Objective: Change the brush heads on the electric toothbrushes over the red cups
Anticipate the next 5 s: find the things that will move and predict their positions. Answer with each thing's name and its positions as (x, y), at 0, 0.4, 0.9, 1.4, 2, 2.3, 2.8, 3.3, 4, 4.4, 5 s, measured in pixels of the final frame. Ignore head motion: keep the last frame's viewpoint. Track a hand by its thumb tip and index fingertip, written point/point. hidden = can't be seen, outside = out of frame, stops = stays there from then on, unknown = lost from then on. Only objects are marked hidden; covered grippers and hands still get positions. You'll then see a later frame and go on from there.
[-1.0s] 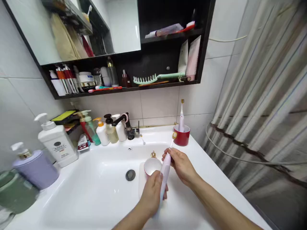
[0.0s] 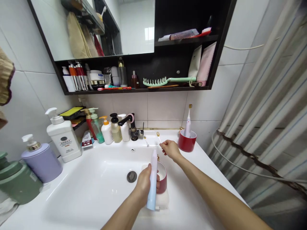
pink-blue electric toothbrush handle: (153, 180) (149, 173) (142, 168) (167, 192) (170, 194) (170, 195) (170, 194) (169, 194) (162, 180) (155, 173) (157, 188)
white brush head with yellow bristles: (159, 139) (149, 138) stops
white brush head with dark round tip: (146, 140) (146, 140) (147, 139) (186, 148) (184, 146) (184, 146) (181, 146) (182, 147) (163, 134) (136, 143) (136, 146)
left hand: (151, 163)/(157, 172) (146, 157)/(152, 164) (141, 154)/(146, 162) (168, 177)/(171, 188) (169, 178)/(174, 191) (168, 178)/(175, 191) (167, 177)/(174, 190) (168, 180)/(172, 193) (161, 170)/(168, 173) (143, 154)/(145, 151) (143, 155)/(145, 157)
right hand: (161, 144)/(161, 145) (150, 139)/(151, 138) (148, 143)/(147, 146) (182, 149)/(181, 156) (180, 151)/(181, 158) (179, 152)/(178, 158) (177, 153)/(177, 160) (176, 154)/(176, 163) (164, 168)/(159, 161) (158, 181)/(153, 164) (154, 180)/(148, 183)

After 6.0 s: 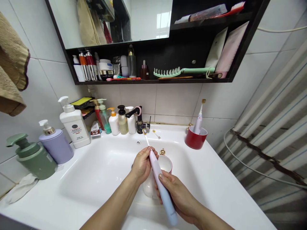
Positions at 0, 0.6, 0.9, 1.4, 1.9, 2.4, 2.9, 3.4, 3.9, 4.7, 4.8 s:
pink-blue electric toothbrush handle: (161, 185) (163, 184) (164, 182) (163, 184) (167, 164) (163, 158) (175, 122) (173, 118) stops
red cup with gold ornament: (165, 166) (165, 166) (165, 166) (165, 166) (165, 166) (165, 175) (176, 137) (175, 133) stops
white brush head with dark round tip: (146, 137) (146, 137) (145, 137) (144, 138) (166, 122) (165, 132) (176, 105) stops
left hand: (151, 147)/(153, 150) (150, 146)/(154, 148) (150, 147)/(153, 149) (149, 146)/(152, 149) (153, 149)/(154, 148) (160, 178)/(163, 177) (174, 136)/(177, 137) (173, 132)/(177, 126) (191, 129)/(172, 107) (189, 118)/(200, 144) (186, 122)/(196, 145)
right hand: (160, 173)/(156, 182) (163, 170)/(159, 182) (162, 171)/(159, 180) (162, 171)/(158, 182) (167, 155)/(164, 158) (164, 158)/(162, 157) (175, 123)/(174, 125) (175, 119)/(175, 117) (192, 127)/(204, 108) unknown

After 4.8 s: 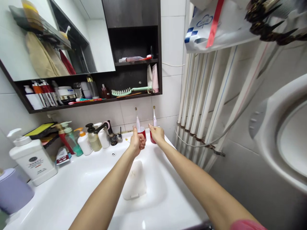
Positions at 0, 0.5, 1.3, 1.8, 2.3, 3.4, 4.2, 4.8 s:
Hello Kitty electric toothbrush handle: (155, 121) (156, 130) (118, 144) (131, 176) (137, 179) (136, 181) (138, 183) (140, 186)
red cup with gold ornament: (154, 136) (156, 143) (130, 163) (137, 168) (130, 162) stops
white brush head with beige bristles: (154, 111) (155, 113) (105, 121) (127, 138) (140, 140) (142, 141) (144, 142) (150, 140)
left hand: (134, 126)/(142, 140) (142, 135)/(143, 139) (120, 138)/(120, 136) (136, 155)/(135, 155) (135, 157)/(141, 162) (133, 157)/(142, 166) (134, 159)/(143, 169) (137, 161)/(144, 173)
right hand: (149, 125)/(151, 132) (156, 141)/(156, 140) (133, 169)/(134, 166) (141, 157)/(138, 155) (137, 147)/(135, 151) (138, 147)/(137, 152) (141, 145)/(140, 150) (146, 142)/(144, 146)

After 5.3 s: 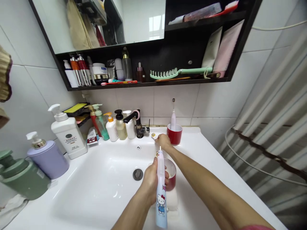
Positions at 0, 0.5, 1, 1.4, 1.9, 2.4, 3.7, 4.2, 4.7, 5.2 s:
Hello Kitty electric toothbrush handle: (161, 188) (161, 189) (185, 216) (187, 215) (185, 215) (185, 216) (184, 217) (175, 196) (168, 189) (167, 189)
white brush head with yellow bristles: (154, 137) (156, 136) (199, 157) (197, 154) (198, 154) (194, 154) (191, 154) (169, 139) (145, 143) (145, 143)
left hand: (156, 157)/(165, 168) (157, 156)/(166, 167) (184, 182)/(195, 200) (186, 183)/(195, 199) (186, 182)/(194, 198) (186, 183)/(195, 199) (180, 178)/(193, 196) (169, 168)/(179, 176) (151, 154)/(153, 155) (151, 154)/(155, 155)
right hand: (155, 137)/(155, 136) (155, 134)/(154, 133) (196, 157)/(197, 163) (196, 159)/(198, 168) (196, 158)/(196, 165) (193, 160)/(194, 168) (190, 163)/(186, 172) (182, 173)/(173, 166) (168, 192)/(161, 182) (167, 191)/(160, 182)

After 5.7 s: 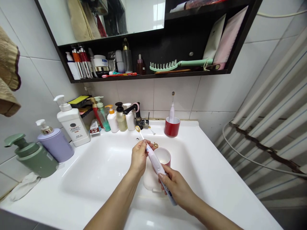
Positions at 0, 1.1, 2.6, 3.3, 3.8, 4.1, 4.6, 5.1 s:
Hello Kitty electric toothbrush handle: (160, 172) (164, 173) (166, 180) (168, 184) (164, 179) (165, 178) (165, 176) (163, 167)
white brush head with yellow bristles: (141, 134) (146, 132) stops
left hand: (147, 140)/(150, 143) (151, 142)/(155, 143) (151, 144)/(153, 147) (149, 142)/(154, 146) (150, 142)/(155, 143) (152, 143)/(155, 145) stops
right hand: (159, 174)/(154, 169) (163, 170)/(157, 169) (166, 167)/(155, 170) (165, 166)/(154, 171) (161, 169)/(158, 176) (161, 170)/(157, 171) (160, 171)/(156, 167) (162, 170)/(158, 160)

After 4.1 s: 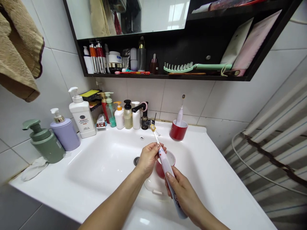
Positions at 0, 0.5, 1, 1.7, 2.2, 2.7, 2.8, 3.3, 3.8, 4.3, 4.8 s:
Hello Kitty electric toothbrush handle: (171, 180) (171, 179) (169, 170) (172, 175) (189, 175) (195, 176) (195, 175) (185, 187) (183, 189) (185, 191) (181, 187)
white brush head with yellow bristles: (155, 134) (156, 134) (153, 134) (156, 131) (215, 138) (223, 139) (225, 139) (204, 143) (200, 144) stops
left hand: (160, 144)/(163, 146) (162, 144)/(164, 147) (160, 145)/(164, 146) (161, 144)/(165, 146) (192, 181)/(191, 182) (194, 182)/(193, 187) (195, 183)/(193, 187) (191, 176)/(191, 183) (190, 171)/(191, 181) (190, 170)/(192, 179) (189, 171)/(189, 181)
right hand: (167, 172)/(162, 173) (166, 173)/(161, 168) (168, 172)/(163, 162) (171, 170)/(165, 158) (208, 150)/(197, 148) (215, 148)/(205, 151) (217, 147)/(207, 151) (201, 152)/(192, 155) (197, 154)/(185, 156) stops

